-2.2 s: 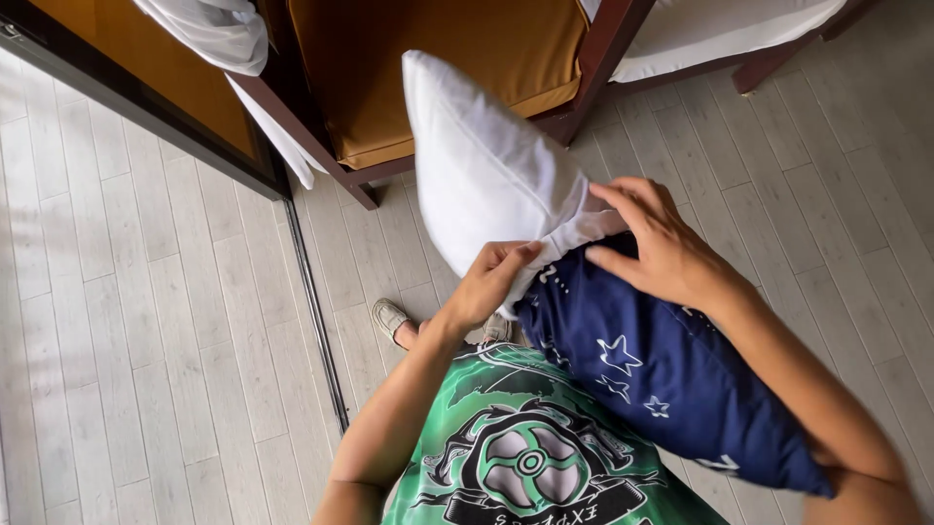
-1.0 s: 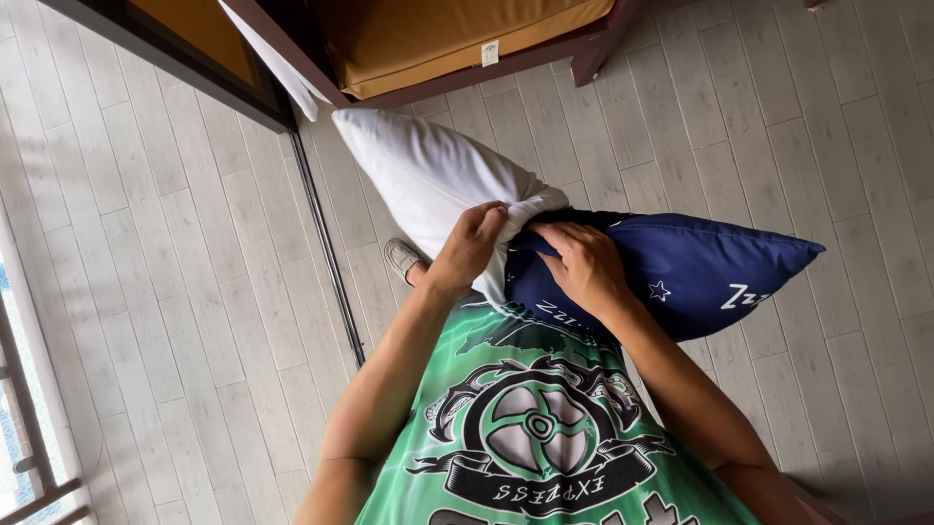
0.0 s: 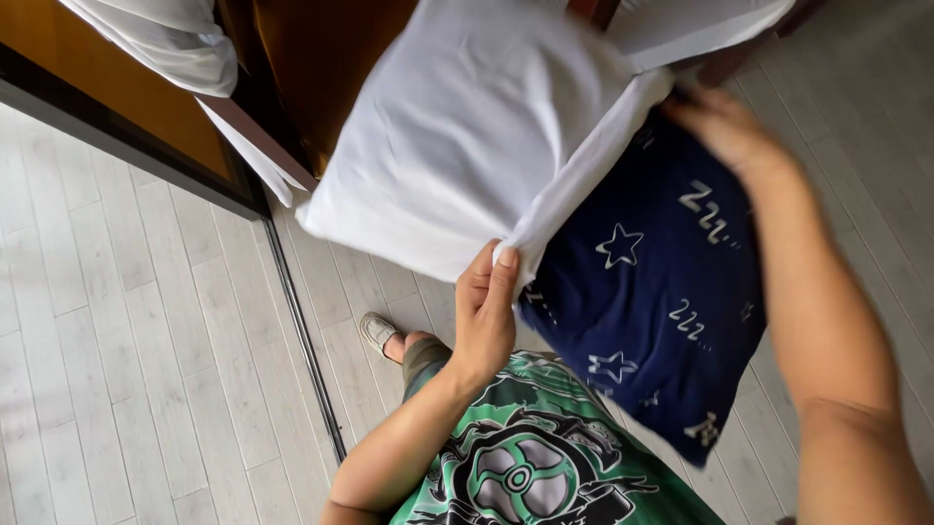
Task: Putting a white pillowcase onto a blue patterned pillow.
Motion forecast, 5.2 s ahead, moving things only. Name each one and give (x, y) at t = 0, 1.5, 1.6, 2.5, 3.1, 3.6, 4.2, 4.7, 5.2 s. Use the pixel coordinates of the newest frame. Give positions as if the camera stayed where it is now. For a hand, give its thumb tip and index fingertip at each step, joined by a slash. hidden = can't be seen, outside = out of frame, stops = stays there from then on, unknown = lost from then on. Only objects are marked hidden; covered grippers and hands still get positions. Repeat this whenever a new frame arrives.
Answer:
white pillowcase: (474, 139) (450, 245) (466, 219) (466, 188) (449, 204) (421, 217) (538, 136) (492, 104) (467, 208)
blue patterned pillow: (657, 270) (613, 363) (614, 364) (573, 355) (574, 359) (576, 352) (562, 362) (613, 272) (605, 318)
left hand: (509, 252)/(535, 271) (534, 310)/(517, 276) (532, 319)/(507, 290) (397, 198)/(349, 186) (433, 237)/(405, 227) (513, 288)/(501, 306) (435, 262)/(382, 188) (551, 258)/(509, 237) (464, 336)/(438, 304)
right hand: (668, 109)/(681, 81) (552, 302)/(554, 274) (556, 282)/(562, 263) (527, 288)/(526, 254) (531, 288)/(532, 261) (539, 270)/(537, 264) (638, 228)/(627, 212) (625, 163)/(605, 158) (576, 206)/(558, 210)

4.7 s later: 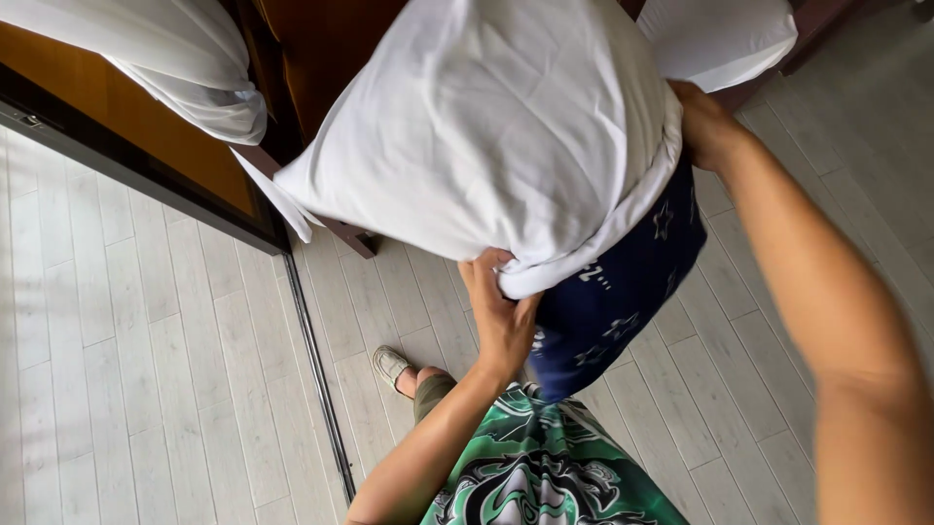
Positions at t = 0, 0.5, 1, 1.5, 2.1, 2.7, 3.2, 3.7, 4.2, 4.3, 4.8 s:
white pillowcase: (496, 139) (475, 234) (454, 281) (482, 266) (496, 257) (436, 286) (467, 232) (448, 270) (439, 291) (439, 288) (426, 309)
blue patterned pillow: (613, 292) (609, 338) (606, 360) (608, 358) (605, 357) (581, 362) (581, 358) (599, 375) (585, 357) (582, 366) (585, 341)
left hand: (552, 276)/(513, 257) (471, 356)/(446, 324) (496, 316)/(504, 324) (488, 371)/(475, 357) (480, 337)/(496, 337) (542, 333)/(516, 295) (529, 331)/(517, 329) (461, 285)/(438, 293) (462, 278)/(446, 308) (436, 274)/(424, 310) (448, 269)/(436, 301)
right hand: (622, 191)/(604, 188) (578, 232)/(561, 237) (537, 278)/(541, 293) (564, 265)/(557, 276) (605, 254)/(604, 250) (551, 327)/(549, 306) (567, 287)/(565, 280) (542, 356)/(540, 336) (527, 323)/(513, 305) (529, 319)/(525, 318) (496, 348)/(516, 312)

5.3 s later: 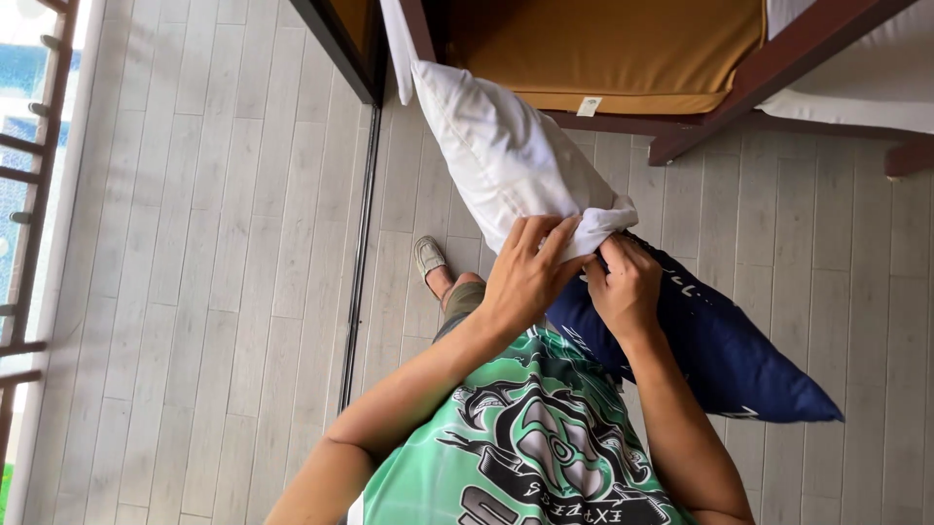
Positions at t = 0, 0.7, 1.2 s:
white pillowcase: (518, 163) (485, 199) (507, 186)
left hand: (588, 254)/(578, 213) (539, 231)/(538, 227) (544, 287)/(543, 251)
right hand: (590, 250)/(592, 259) (560, 253)/(565, 249) (591, 252)/(598, 241)

